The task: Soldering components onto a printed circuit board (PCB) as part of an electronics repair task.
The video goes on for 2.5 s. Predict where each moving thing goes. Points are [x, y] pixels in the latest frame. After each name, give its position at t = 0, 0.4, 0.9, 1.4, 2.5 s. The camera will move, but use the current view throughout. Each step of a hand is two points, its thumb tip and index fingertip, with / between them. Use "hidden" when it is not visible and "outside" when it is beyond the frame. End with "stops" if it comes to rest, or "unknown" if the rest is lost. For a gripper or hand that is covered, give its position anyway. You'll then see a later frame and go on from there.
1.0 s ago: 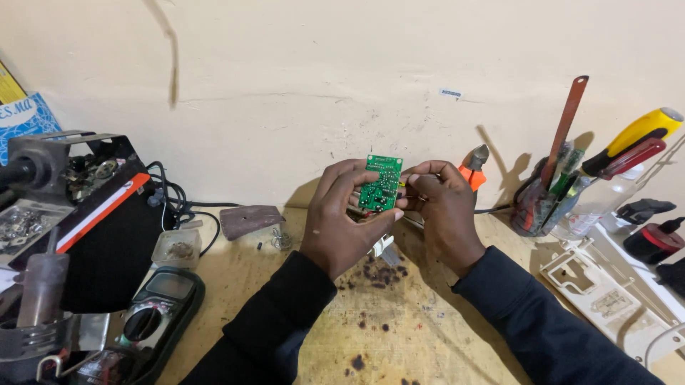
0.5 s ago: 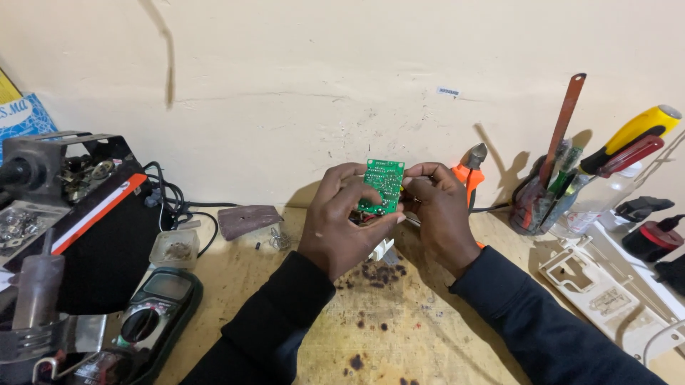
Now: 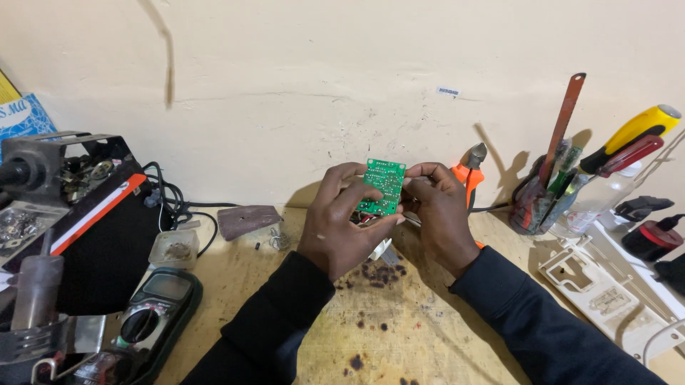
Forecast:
left hand: [396, 216]/[376, 198] [397, 218]/[374, 191] [398, 220]/[382, 186] [400, 220]/[383, 200] [384, 222]/[379, 171]
right hand: [405, 181]/[406, 173] [404, 181]/[401, 176] [410, 188]/[409, 168] [410, 186]/[410, 167] [384, 187]/[397, 173]

